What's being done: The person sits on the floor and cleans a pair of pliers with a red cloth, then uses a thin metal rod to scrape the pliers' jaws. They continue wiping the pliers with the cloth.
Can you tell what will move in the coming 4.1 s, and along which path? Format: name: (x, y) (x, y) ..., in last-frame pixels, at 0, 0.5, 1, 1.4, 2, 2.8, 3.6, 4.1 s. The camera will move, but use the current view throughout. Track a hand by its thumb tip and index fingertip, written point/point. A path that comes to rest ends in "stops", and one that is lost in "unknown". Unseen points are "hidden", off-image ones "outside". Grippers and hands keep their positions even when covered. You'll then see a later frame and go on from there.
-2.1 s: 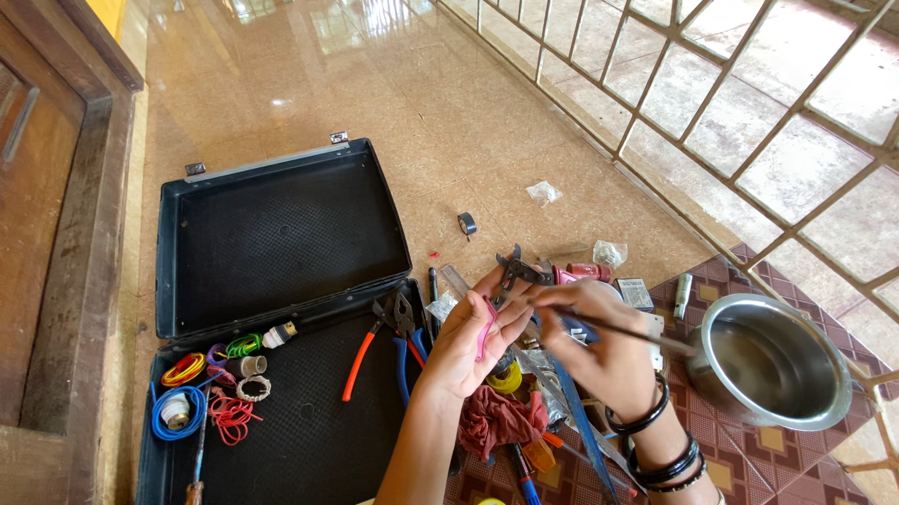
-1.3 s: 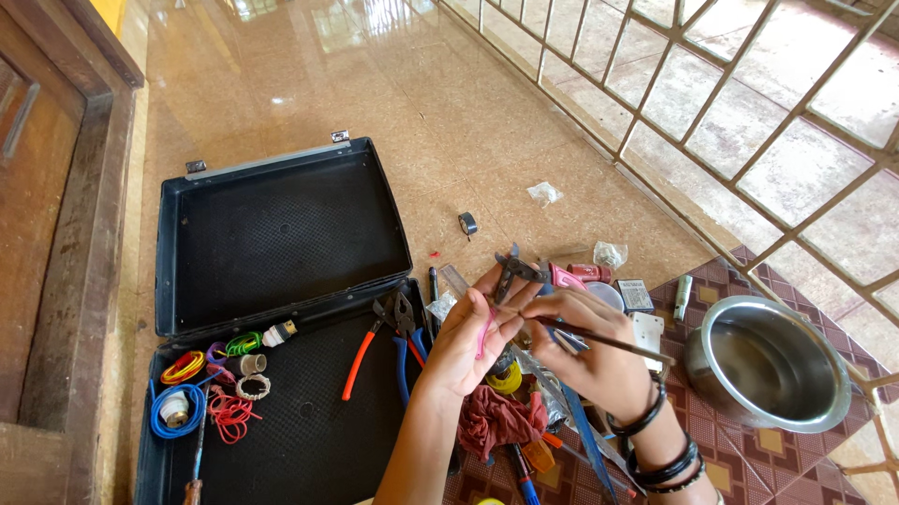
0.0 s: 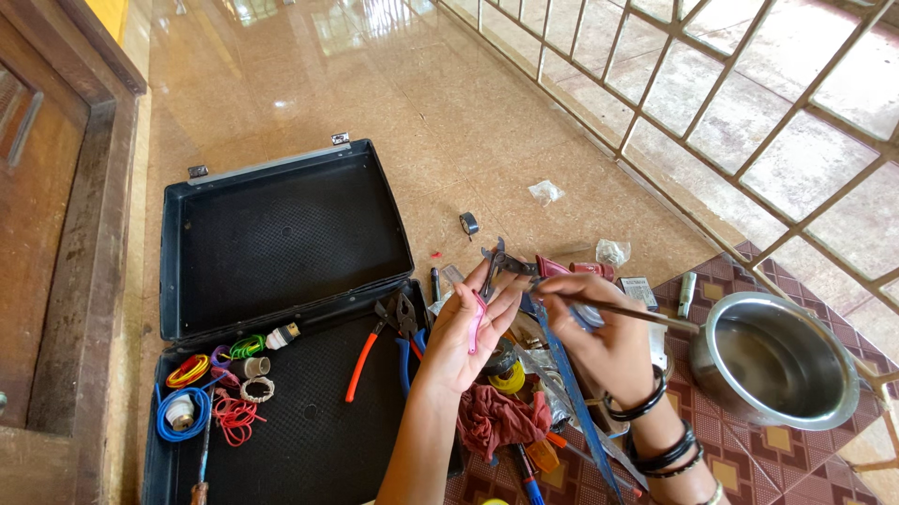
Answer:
thin dark rod with brush tip: (612, 307) (624, 304) (622, 286) (603, 280) (595, 285) (607, 279) (613, 278) (600, 294)
left hand: (458, 284)/(492, 259) (505, 304)/(500, 263) (502, 303)/(502, 266) (493, 295)/(497, 259) (497, 296)/(501, 262) (499, 300)/(497, 264) (503, 309)/(500, 267) (504, 305)/(501, 264)
right hand: (552, 305)/(546, 283) (570, 294)/(572, 271) (573, 291)/(571, 266) (560, 280)/(555, 262) (551, 289)/(547, 267) (557, 286)/(552, 263) (566, 283)/(566, 264) (553, 299)/(553, 278)

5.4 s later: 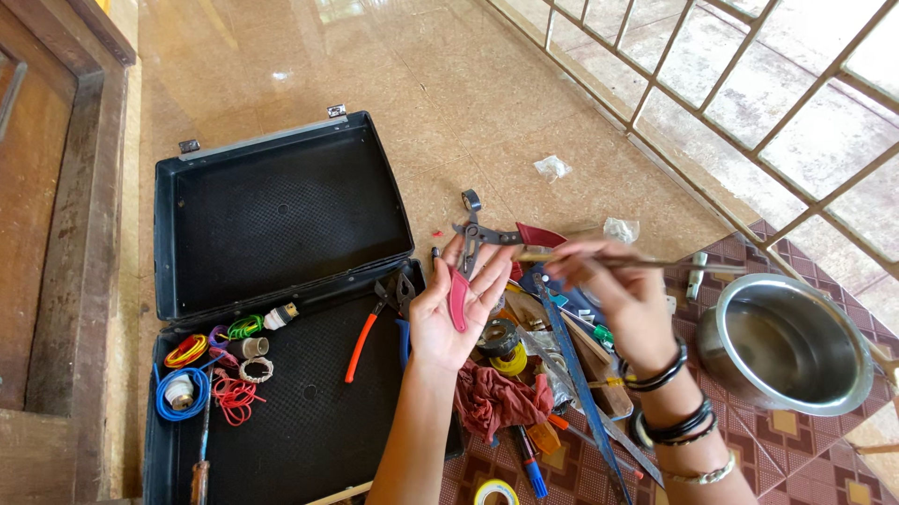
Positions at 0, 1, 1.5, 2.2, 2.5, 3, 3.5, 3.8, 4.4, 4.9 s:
pink-handled pliers: (479, 243) (510, 253) (500, 250) (484, 232) (458, 254) (448, 260) (440, 258) (434, 258) (447, 260) (443, 258)
thin dark rod with brush tip: (629, 262) (570, 315) (610, 278) (573, 294) (550, 309) (585, 305) (581, 310) (597, 306) (590, 306) (578, 309)
left hand: (438, 260)/(469, 232) (450, 264)/(493, 234) (440, 265)/(484, 235) (509, 302)/(508, 239) (478, 263)/(493, 257) (473, 267)/(471, 249) (464, 265)/(465, 248) (458, 265)/(463, 251) (471, 270)/(469, 249) (468, 269)/(468, 249)
right hand: (579, 262)/(562, 250) (516, 316)/(515, 300) (583, 251)/(571, 238) (535, 270)/(543, 248) (512, 287)/(517, 261) (538, 284)/(533, 264) (533, 298)/(525, 286) (545, 293)/(542, 278) (536, 291)/(537, 275) (527, 304)/(528, 282)

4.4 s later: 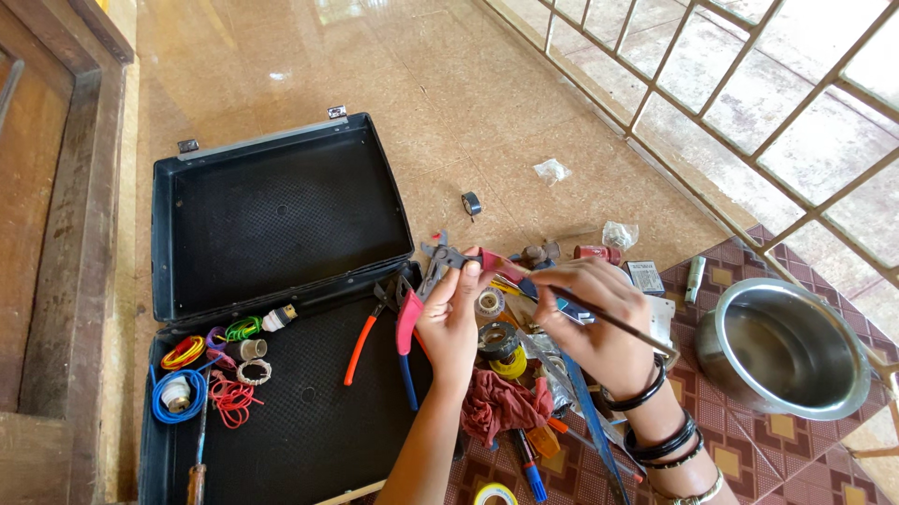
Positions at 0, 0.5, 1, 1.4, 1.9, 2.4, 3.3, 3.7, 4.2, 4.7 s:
pink-handled pliers: (448, 262) (444, 261) (442, 259) (436, 260) (431, 259) (430, 259) (453, 255) (463, 233) (450, 233) (444, 239)
thin dark rod with brush tip: (593, 310) (580, 312) (601, 312) (590, 308) (596, 308) (613, 284) (554, 316) (546, 311) (614, 295) (627, 306)
left hand: (472, 273)/(470, 251) (469, 271)/(469, 252) (468, 269)/(468, 250) (460, 267)/(464, 252) (456, 266)/(463, 254) (454, 263)/(464, 249) (464, 265)/(480, 261) (465, 267)/(487, 237) (478, 278)/(485, 236) (478, 280)/(480, 237)
right hand: (539, 295)/(540, 278) (529, 307)/(531, 285) (547, 297)/(542, 279) (541, 297)/(543, 281) (547, 293)/(549, 282) (562, 275)/(550, 256) (516, 306)/(517, 290) (513, 302)/(515, 288) (572, 289)/(573, 268) (567, 301)/(561, 280)

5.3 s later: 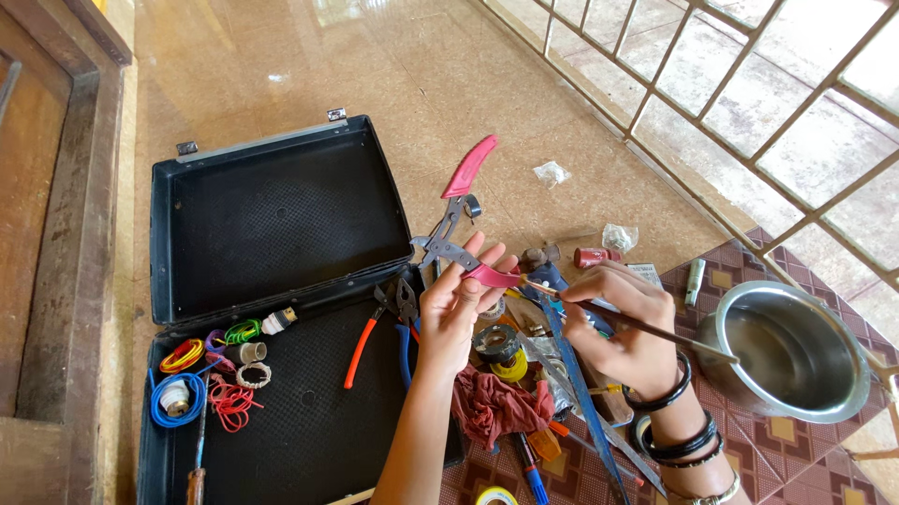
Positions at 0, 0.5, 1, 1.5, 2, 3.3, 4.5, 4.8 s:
pink-handled pliers: (445, 240) (447, 241) (448, 240) (504, 254) (489, 240) (467, 251) (454, 290) (465, 297)
thin dark rod with brush tip: (628, 321) (615, 324) (626, 306) (621, 269) hidden hidden outside hidden
left hand: (475, 279)/(479, 238) (478, 277)/(481, 240) (479, 278)/(484, 242) (465, 280)/(493, 277) (515, 288)/(510, 265) (491, 266)/(496, 266) (482, 311)/(490, 306) (491, 317)/(499, 313)
right hand: (577, 312)/(575, 303) (566, 319)/(565, 310) (575, 292)/(572, 281) (570, 270)/(588, 228) (545, 277)/(532, 263) (555, 321)/(559, 309) (597, 352)/(558, 316) (554, 363)/(553, 346)

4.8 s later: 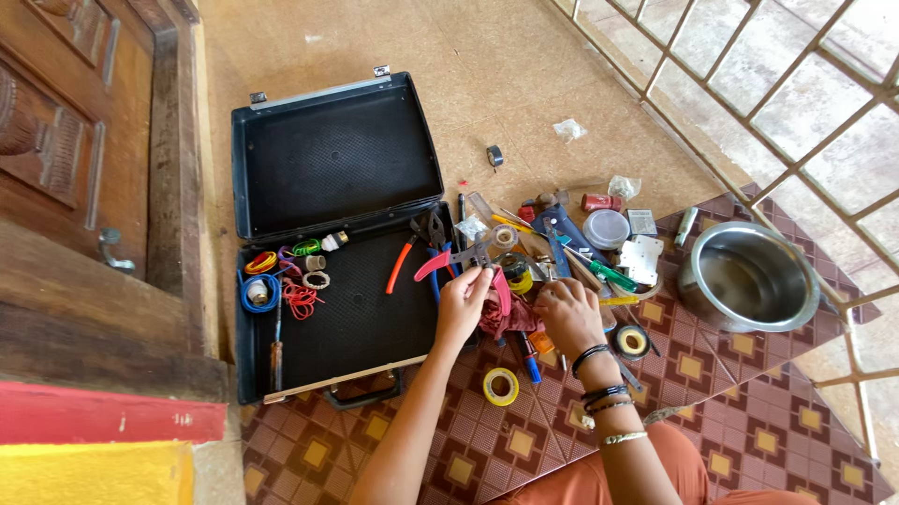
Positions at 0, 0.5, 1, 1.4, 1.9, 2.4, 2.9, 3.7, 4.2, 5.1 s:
pink-handled pliers: (471, 258) (471, 262) (464, 246) (449, 233) (450, 236) (469, 243) (489, 248) (496, 254) (524, 271) (503, 241)
red cloth: (510, 313) (530, 297) (512, 308) (487, 293) (498, 312) (525, 294) (491, 357) (485, 328) (516, 330) (533, 316)
left hand: (490, 273)/(497, 271) (489, 277)/(492, 271) (510, 285)/(490, 265) (496, 276)/(475, 252) (488, 279)/(469, 268) (477, 279)/(476, 271) (492, 305)/(490, 289) (490, 301)/(479, 294) (499, 269)/(481, 277) (459, 256)/(472, 285)
right hand: (540, 311)/(540, 298) (541, 263)/(541, 260) (520, 273)/(513, 260) (515, 305)/(510, 273) (540, 274)/(533, 281) (606, 258)/(578, 235) (501, 259)/(504, 248) (523, 241)/(509, 255) (549, 230)/(538, 257) (496, 292)/(487, 263)

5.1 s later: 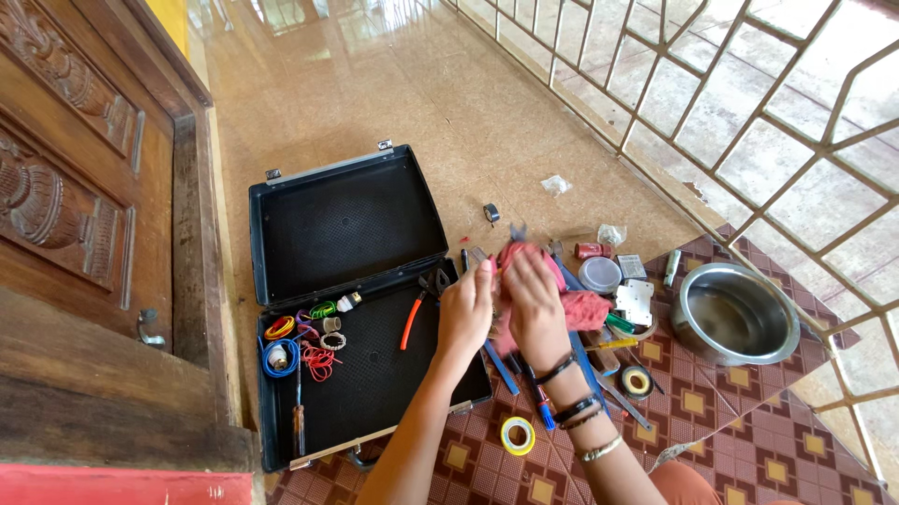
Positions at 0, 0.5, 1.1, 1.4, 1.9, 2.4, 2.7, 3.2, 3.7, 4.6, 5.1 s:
pink-handled pliers: (520, 248) (524, 240) (510, 239) (504, 241) (511, 244) (491, 229) (502, 235) (479, 227) (495, 256) (496, 290) (500, 284)
red cloth: (555, 302) (504, 287) (518, 281) (544, 318) (561, 295) (536, 322) (536, 301) (559, 289) (524, 315) (515, 300) (526, 315)
left hand: (483, 262)/(493, 288) (484, 266)/(496, 278) (475, 264)/(484, 288) (475, 266)/(485, 277) (476, 265)/(484, 284) (455, 253)/(470, 277) (460, 254)/(474, 278) (434, 252)/(452, 282) (490, 262)/(475, 234) (498, 323)/(519, 269) (497, 326)/(531, 270)
right hand: (516, 292)/(509, 267) (511, 290)/(497, 260) (519, 285)/(500, 255) (550, 268)/(530, 249) (591, 256)/(574, 241) (534, 286)/(522, 281) (553, 268)/(544, 239) (580, 258)/(574, 240) (526, 293)/(523, 270) (537, 301)/(502, 277) (556, 293)/(526, 279)

